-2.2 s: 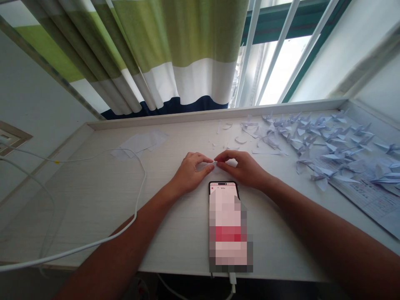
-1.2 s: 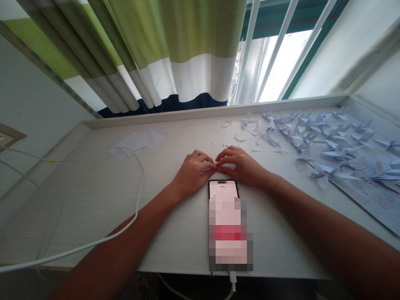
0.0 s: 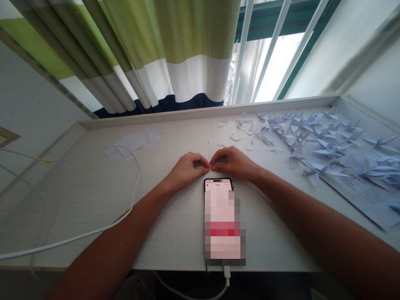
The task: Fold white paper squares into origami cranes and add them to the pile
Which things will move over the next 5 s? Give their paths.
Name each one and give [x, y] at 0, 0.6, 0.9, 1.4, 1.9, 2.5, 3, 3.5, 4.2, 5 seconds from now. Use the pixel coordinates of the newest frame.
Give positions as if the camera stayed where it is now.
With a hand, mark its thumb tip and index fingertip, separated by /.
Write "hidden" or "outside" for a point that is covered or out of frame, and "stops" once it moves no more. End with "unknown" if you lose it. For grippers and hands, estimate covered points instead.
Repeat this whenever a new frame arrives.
left hand: [208, 169]/[211, 168] [207, 165]/[210, 168] [195, 160]/[202, 161] [204, 167]/[211, 162] [205, 168]/[208, 168] [206, 165]/[206, 168] stops
right hand: [213, 167]/[211, 166] [213, 166]/[208, 166] [215, 160]/[209, 162] [218, 163]/[208, 166] [211, 168]/[209, 169] [209, 162]/[208, 166] [210, 161]/[207, 160] [211, 163]/[206, 167] [208, 165]/[207, 168] [208, 163]/[209, 167]

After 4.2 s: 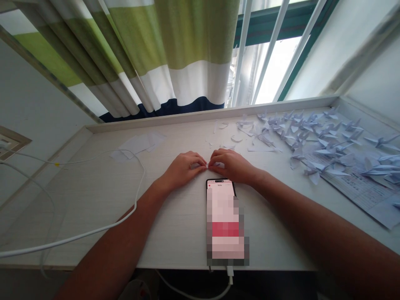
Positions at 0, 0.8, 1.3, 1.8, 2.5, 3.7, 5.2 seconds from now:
partly folded white paper crane: [208, 166] [207, 164] [207, 164] [207, 163] [208, 163] [206, 150] [210, 151]
left hand: [208, 167]/[207, 170] [207, 166]/[206, 168] [206, 166]/[205, 168] [208, 165]/[204, 161] [207, 165]/[210, 166] [205, 151]/[204, 146] [210, 153]/[211, 152]
right hand: [210, 166]/[209, 169] [209, 164]/[210, 168] [211, 165]/[211, 168] [211, 166]/[210, 167] [210, 163]/[206, 163] [210, 153]/[211, 152] [207, 152]/[208, 154]

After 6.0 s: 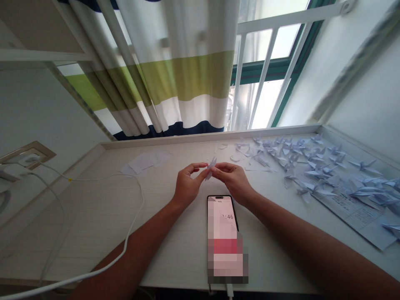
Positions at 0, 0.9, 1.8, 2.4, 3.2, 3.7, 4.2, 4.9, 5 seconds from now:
left hand: [209, 169]/[209, 166] [208, 171]/[211, 171] [211, 171]/[211, 170] [211, 170]/[208, 168] [210, 169]/[205, 166] [210, 169]/[205, 163] [211, 171]/[212, 169] [214, 172]/[214, 175] [214, 172]/[214, 175]

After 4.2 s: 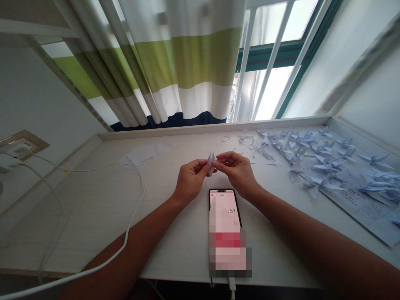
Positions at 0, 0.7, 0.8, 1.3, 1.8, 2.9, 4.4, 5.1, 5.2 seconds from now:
partly folded white paper crane: [211, 163] [212, 166] [213, 166] [210, 166] [205, 168] [203, 160] [204, 165] [210, 169] [211, 169]
left hand: [214, 163]/[215, 162] [217, 165]/[217, 168] [217, 165]/[217, 168] [218, 167]/[214, 169] [209, 165]/[208, 168] [208, 156]/[203, 159] [208, 160]/[208, 166] [211, 168]/[215, 172] [212, 169]/[216, 174]
right hand: [213, 162]/[217, 159] [212, 164]/[213, 167] [212, 163]/[212, 167] [213, 164]/[211, 167] [209, 178]/[201, 173] [208, 168]/[210, 168] [207, 171]/[205, 169] [211, 174]/[210, 173] [211, 171]/[214, 172]

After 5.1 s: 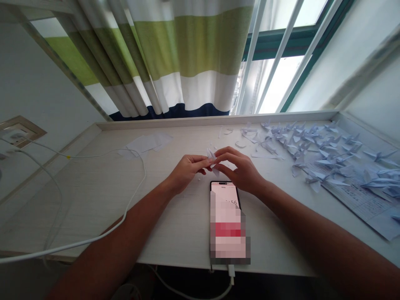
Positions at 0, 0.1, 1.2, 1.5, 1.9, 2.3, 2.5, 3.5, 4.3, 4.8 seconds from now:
partly folded white paper crane: [213, 161] [214, 161] [215, 164] [216, 163] [216, 162] [213, 161] [213, 160] [213, 153] stops
left hand: [214, 159]/[218, 164] [214, 161]/[218, 166] [215, 156]/[211, 171] [215, 157]/[211, 171] [219, 161]/[215, 170] [215, 158]/[213, 165] [217, 159]/[214, 166] [218, 156]/[215, 157] stops
right hand: [214, 165]/[213, 165] [214, 162]/[217, 164] [214, 158]/[214, 160] [215, 158]/[218, 153] [217, 157]/[222, 155] [216, 157]/[213, 160] [215, 158]/[213, 160] [214, 158]/[214, 157] [215, 158]/[213, 152] [217, 153]/[218, 154]

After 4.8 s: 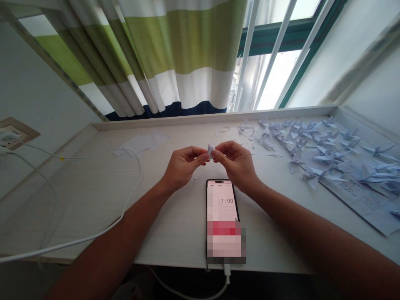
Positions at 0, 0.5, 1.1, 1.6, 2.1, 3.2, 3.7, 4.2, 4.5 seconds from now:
partly folded white paper crane: [210, 152] [210, 150] [209, 150] [210, 153] [212, 156] [213, 161] stops
left hand: [212, 156]/[210, 154] [211, 153]/[209, 152] [212, 154]/[212, 151] [214, 156]/[210, 156] [218, 159]/[212, 156] [217, 162]/[212, 147] [220, 169]/[216, 149] [217, 165]/[217, 159] [215, 165]/[217, 160]
right hand: [211, 151]/[213, 152] [206, 158]/[205, 151] [208, 157]/[211, 154] [213, 153]/[209, 147] [217, 150]/[214, 151] [214, 151]/[213, 152] [219, 151]/[218, 159] [215, 150]/[217, 161] [214, 153]/[218, 162]

